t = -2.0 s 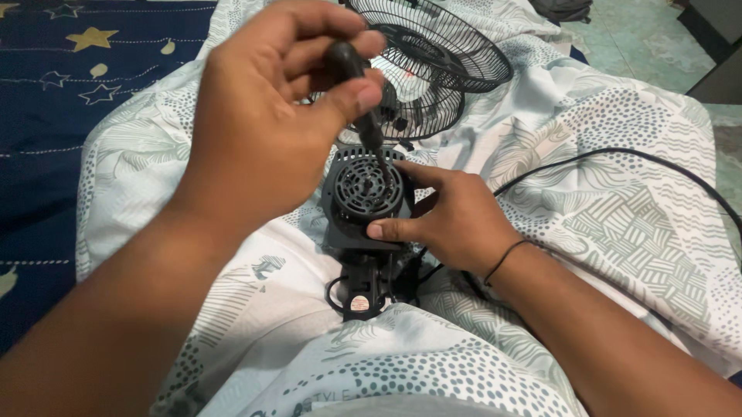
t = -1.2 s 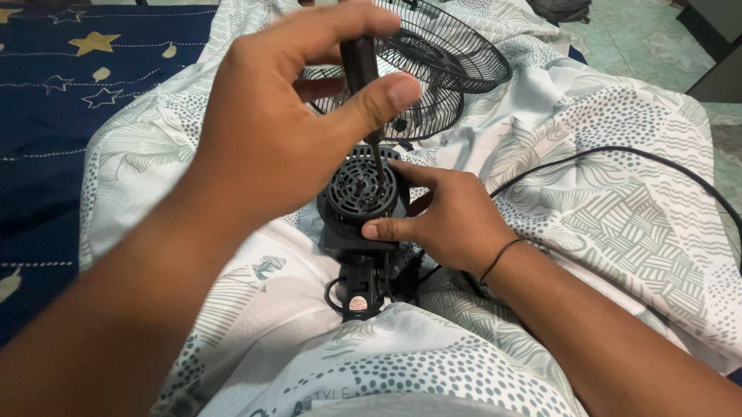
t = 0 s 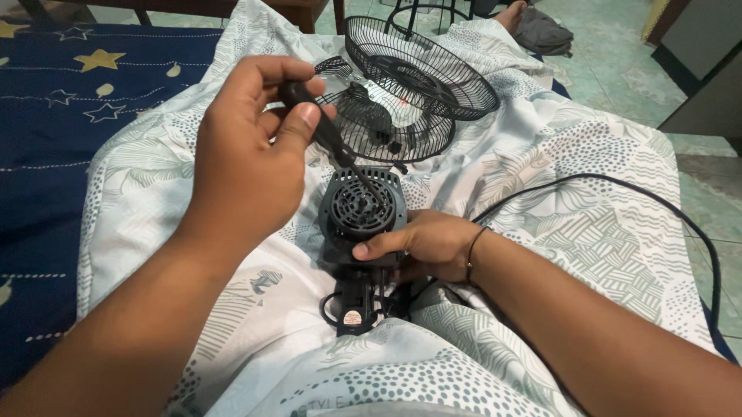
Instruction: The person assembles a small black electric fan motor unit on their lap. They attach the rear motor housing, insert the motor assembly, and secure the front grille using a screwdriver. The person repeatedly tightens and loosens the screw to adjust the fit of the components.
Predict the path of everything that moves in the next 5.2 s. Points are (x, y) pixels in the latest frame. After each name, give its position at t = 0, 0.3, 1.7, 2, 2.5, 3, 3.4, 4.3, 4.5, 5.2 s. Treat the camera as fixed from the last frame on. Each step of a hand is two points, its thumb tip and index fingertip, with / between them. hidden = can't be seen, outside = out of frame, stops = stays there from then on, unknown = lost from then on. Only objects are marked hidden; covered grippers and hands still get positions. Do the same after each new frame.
black-handled screwdriver: (330, 139) (332, 133) (331, 135) (342, 128) (325, 144) (319, 140) (335, 152) (332, 127) (319, 110) (319, 104)
black fan motor unit: (363, 229) (353, 230) (350, 233) (351, 232) (352, 233) (353, 229) (356, 233) (351, 228) (358, 227) (378, 229)
left hand: (314, 106)/(309, 66) (347, 103)/(324, 44) (330, 109)/(321, 49) (351, 95)/(336, 39) (325, 106)/(313, 57) (320, 111)/(301, 69) (318, 132)/(325, 71) (334, 107)/(327, 53) (317, 73)/(309, 17) (290, 55)/(276, 30)
right hand: (359, 253)/(354, 242) (352, 255)/(351, 228) (369, 263)/(388, 169) (370, 262)/(389, 171) (371, 261)/(390, 169) (370, 258)/(389, 168) (373, 260)/(390, 170) (363, 238)/(348, 244) (381, 243)/(368, 235) (408, 247)/(394, 185)

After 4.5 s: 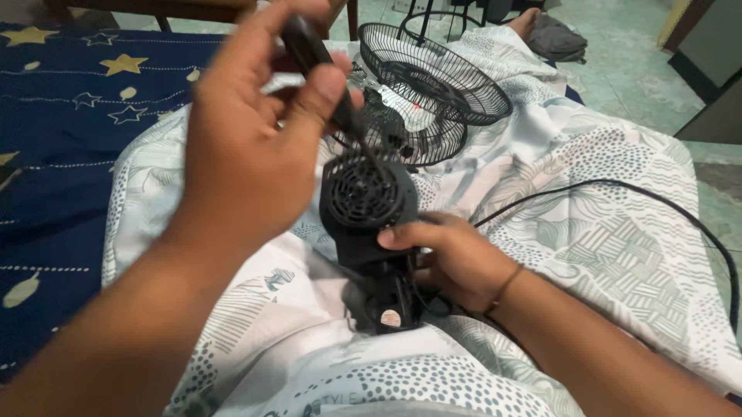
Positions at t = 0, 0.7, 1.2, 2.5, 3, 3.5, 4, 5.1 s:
black-handled screwdriver: (340, 107) (342, 100) (379, 102) (323, 127) (325, 142) (343, 143) (361, 160) (325, 144)
black fan motor unit: (371, 224) (392, 224) (401, 217) (389, 220) (355, 234) (361, 233) (370, 234) (358, 230)
left hand: (339, 71)/(333, 18) (317, 53)/(305, 30) (370, 91)/(369, 8) (330, 33)/(294, 77) (313, 54)/(323, 92) (365, 131)/(331, 91) (375, 165)/(381, 97) (322, 127)/(319, 62)
right hand: (393, 239)/(380, 232) (420, 242)/(408, 182) (422, 231)/(418, 198) (399, 224)/(406, 180) (368, 247)/(363, 217) (384, 242)/(388, 171) (384, 240)/(387, 185) (382, 239)/(385, 177)

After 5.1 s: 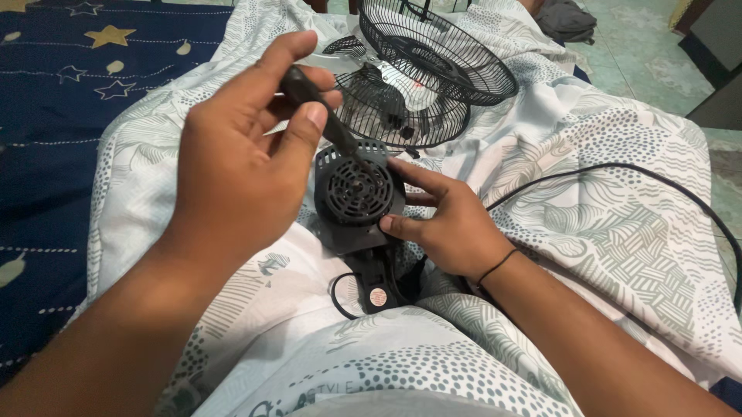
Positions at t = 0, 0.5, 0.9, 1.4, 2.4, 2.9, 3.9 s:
black-handled screwdriver: (329, 125) (324, 135) (329, 115) (361, 147) (373, 119) (401, 121) (396, 124)
black fan motor unit: (361, 218) (360, 216) (363, 218) (365, 221) (374, 220) (385, 253) (381, 227)
left hand: (326, 107)/(324, 35) (315, 121)/(304, 44) (372, 83)/(355, 74) (391, 64)/(370, 137) (403, 118)/(384, 66) (409, 127)/(429, 46) (454, 115)/(419, 61)

